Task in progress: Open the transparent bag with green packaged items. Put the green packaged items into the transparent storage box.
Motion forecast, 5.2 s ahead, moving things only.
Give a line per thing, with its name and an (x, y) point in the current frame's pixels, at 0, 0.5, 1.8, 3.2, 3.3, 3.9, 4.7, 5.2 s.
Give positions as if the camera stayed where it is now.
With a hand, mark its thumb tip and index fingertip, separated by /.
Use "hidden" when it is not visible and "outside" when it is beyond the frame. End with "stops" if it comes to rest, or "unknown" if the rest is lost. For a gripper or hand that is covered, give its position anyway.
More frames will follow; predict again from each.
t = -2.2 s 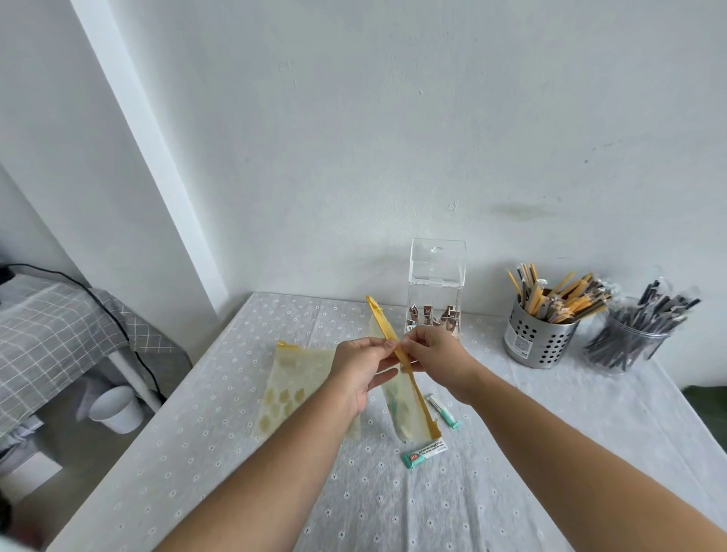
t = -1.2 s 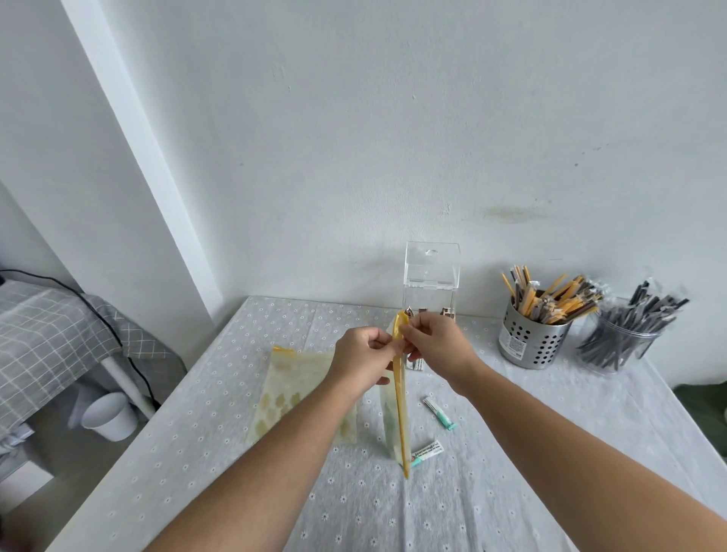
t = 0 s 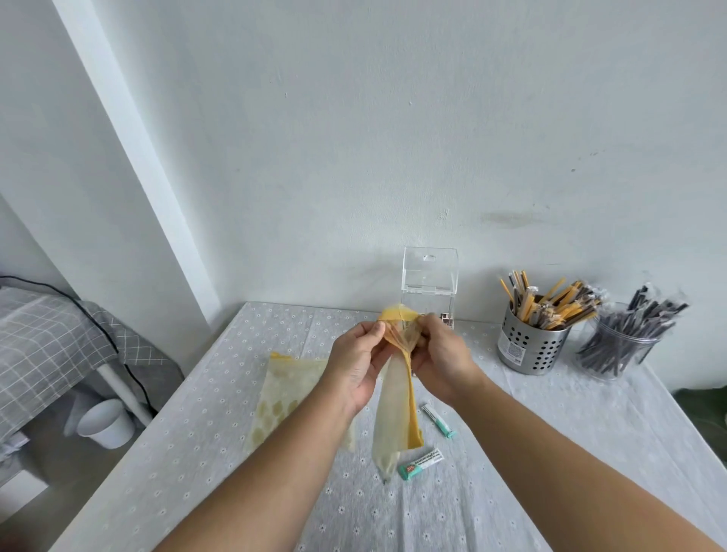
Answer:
translucent zip bag with yellow seal: (396, 396) (395, 359) (389, 354) (350, 357) (350, 363) (354, 378) stops
left hand: (387, 324)/(391, 327) (396, 329)/(392, 342) (345, 350)/(345, 366) (317, 371)/(322, 328) (319, 382)/(327, 336) (323, 384)/(335, 336) stops
right hand: (411, 323)/(406, 329) (399, 329)/(405, 355) (425, 338)/(439, 360) (385, 351)/(401, 360) (380, 351)/(400, 362) (346, 394)/(337, 382) (328, 383)/(330, 384) (326, 378)/(325, 381)

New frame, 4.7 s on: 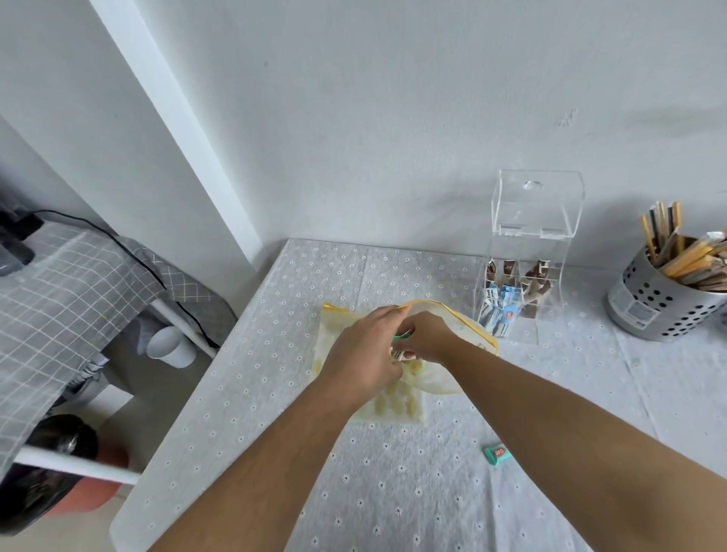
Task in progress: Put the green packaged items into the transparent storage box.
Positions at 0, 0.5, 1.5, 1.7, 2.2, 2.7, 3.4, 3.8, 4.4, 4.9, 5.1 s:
translucent zip bag with yellow seal: (437, 353) (434, 355) (455, 324) (457, 325) (457, 325) (456, 327) (458, 345) (461, 343) stops
bunch of green and white sachets: (401, 346) (398, 345) (557, 263) (553, 279) (528, 320) (528, 320) (528, 320) (528, 320) hidden hidden hidden
bunch of green and white sachets: hidden hidden hidden hidden hidden hidden hidden (423, 350) (446, 333) (441, 346) (440, 347)
left hand: (398, 356)/(411, 294) (395, 354)/(408, 295) (410, 334)/(425, 278) (413, 333)/(429, 277) (414, 332)/(428, 275) (416, 340)/(427, 279) (420, 358)/(432, 294) (419, 354)/(432, 289) (415, 347)/(429, 284) (421, 354)/(430, 288) (419, 353)/(428, 287)
right hand: (394, 346)/(397, 346) (393, 342)/(391, 345) (574, 245)/(564, 241) (560, 260)/(550, 259) (541, 292)/(530, 291) (491, 280)/(485, 275) (436, 357)/(423, 340) (435, 350)/(428, 338) (439, 343)/(433, 330) (451, 342)/(436, 339) (444, 348)/(444, 342)

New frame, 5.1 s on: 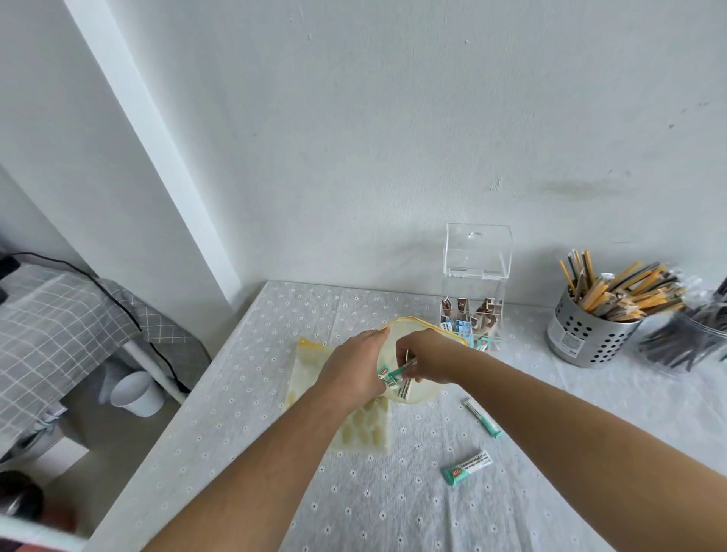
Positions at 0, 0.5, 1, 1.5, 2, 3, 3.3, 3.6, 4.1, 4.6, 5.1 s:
translucent zip bag with yellow seal: (415, 362) (410, 361) (410, 350) (410, 349) (409, 348) (410, 373) (408, 374) (410, 374) (404, 378) (406, 372) (400, 357)
bunch of green and white sachets: (401, 374) (401, 371) (494, 282) (488, 339) (483, 348) stops
bunch of green and white sachets: hidden hidden hidden hidden hidden hidden hidden (381, 378) (380, 395) (381, 385) (389, 363)
left hand: (380, 377)/(387, 319) (377, 375)/(387, 319) (379, 365)/(385, 311) (379, 363)/(385, 309) (378, 364)/(382, 311) (375, 387)/(386, 328) (372, 387)/(386, 327) (373, 390)/(385, 329) (371, 392)/(382, 335) (370, 388)/(381, 328) (365, 374)/(376, 317)
right hand: (403, 374)/(403, 369) (411, 358)/(407, 358) (502, 267)/(491, 272) (496, 320)/(484, 325) (478, 300)/(467, 301) (386, 393)/(377, 369) (382, 393)/(384, 384) (379, 390)/(379, 377) (372, 386)/(382, 389) (378, 381)/(383, 379) (391, 350)/(385, 348)

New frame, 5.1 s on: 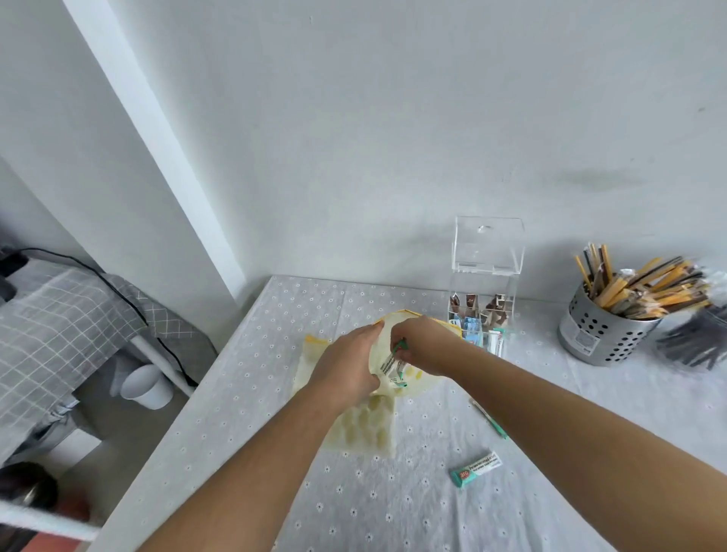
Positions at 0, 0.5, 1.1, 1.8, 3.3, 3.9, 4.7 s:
translucent zip bag with yellow seal: (407, 356) (411, 353) (419, 351) (417, 354) (417, 377) (415, 380) (414, 361)
bunch of green and white sachets: (395, 362) (458, 321) (499, 319) (490, 346) (490, 346) (490, 346) hidden
bunch of green and white sachets: hidden hidden hidden hidden (389, 390) (385, 385) (457, 325)
left hand: (371, 374)/(382, 315) (378, 368)/(388, 311) (386, 366)/(396, 306) (383, 369)/(393, 309) (378, 390)/(399, 328) (378, 391)/(393, 331) (378, 375)/(392, 318)
right hand: (398, 349)/(391, 347) (469, 308)/(459, 310) (510, 307)/(497, 309) (482, 308)/(474, 302) (403, 397)/(405, 385) (390, 382)/(395, 387) (469, 312)/(463, 314)

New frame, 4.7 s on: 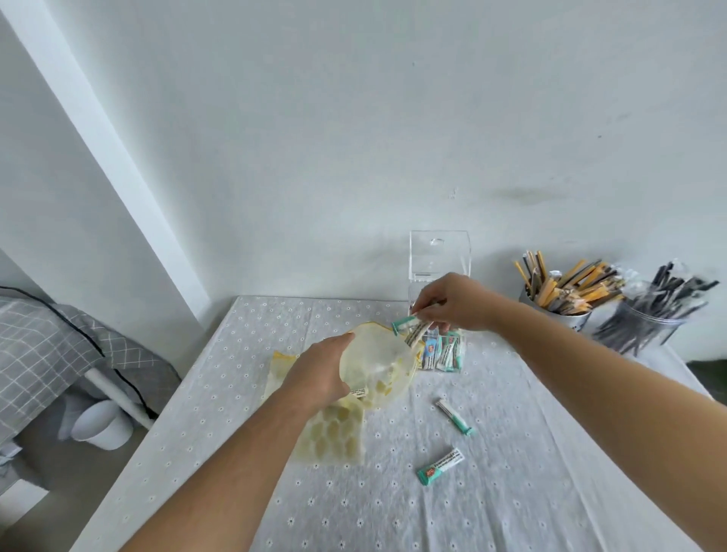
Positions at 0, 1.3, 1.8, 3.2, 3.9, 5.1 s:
translucent zip bag with yellow seal: (376, 365) (381, 360) (387, 372) (383, 381) (373, 364) (392, 363)
bunch of green and white sachets: (412, 329) (449, 349) (449, 349) (449, 349) hidden hidden
bunch of green and white sachets: (359, 393) (365, 383) (360, 386) (353, 390) (382, 371) (451, 347)
left hand: (343, 382)/(354, 327) (350, 378)/(357, 323) (357, 394)/(366, 337) (348, 398)/(361, 339) (347, 384)/(356, 326) (358, 377)/(368, 320)
right hand: (422, 316)/(417, 318) (423, 320)/(419, 316) (364, 395)/(359, 376) (356, 400)/(351, 388) (389, 361)/(378, 358) (453, 329)/(442, 332)

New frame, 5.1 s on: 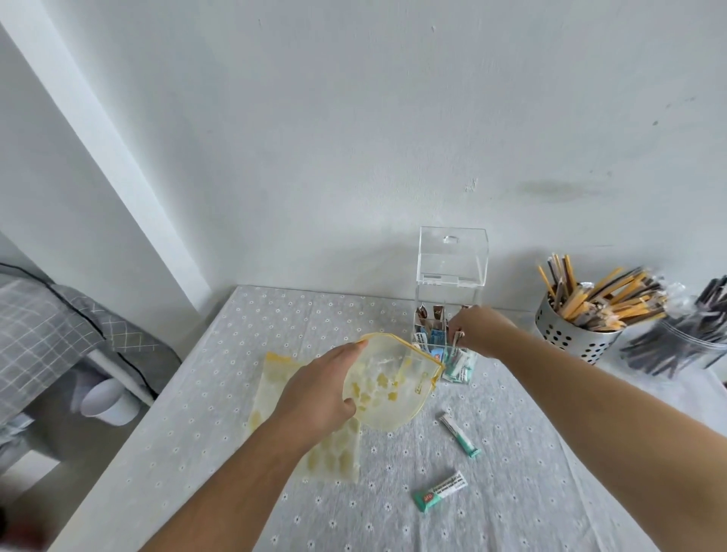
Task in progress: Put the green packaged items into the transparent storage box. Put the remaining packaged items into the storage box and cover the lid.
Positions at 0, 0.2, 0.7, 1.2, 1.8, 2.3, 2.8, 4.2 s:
translucent zip bag with yellow seal: (390, 381) (391, 381) (391, 382) (375, 360) (324, 404) (316, 414) (309, 412) (309, 412)
green and white sachet: (440, 491) (440, 491) (440, 491) (440, 491) (440, 491) (440, 491) (440, 491) (438, 468)
left hand: (351, 394)/(366, 330) (352, 395)/(367, 331) (354, 397)/(368, 333) (334, 383)/(354, 320) (293, 379)/(299, 388) (280, 399)/(259, 385) (300, 435)/(297, 396) (427, 470)/(422, 470)
right hand: (463, 340)/(450, 341) (464, 338)/(450, 339) (465, 340)/(449, 340) (438, 372)/(417, 323) (377, 360)/(373, 362) (358, 370)/(375, 355) (308, 430)/(325, 391) (474, 437)/(476, 436)

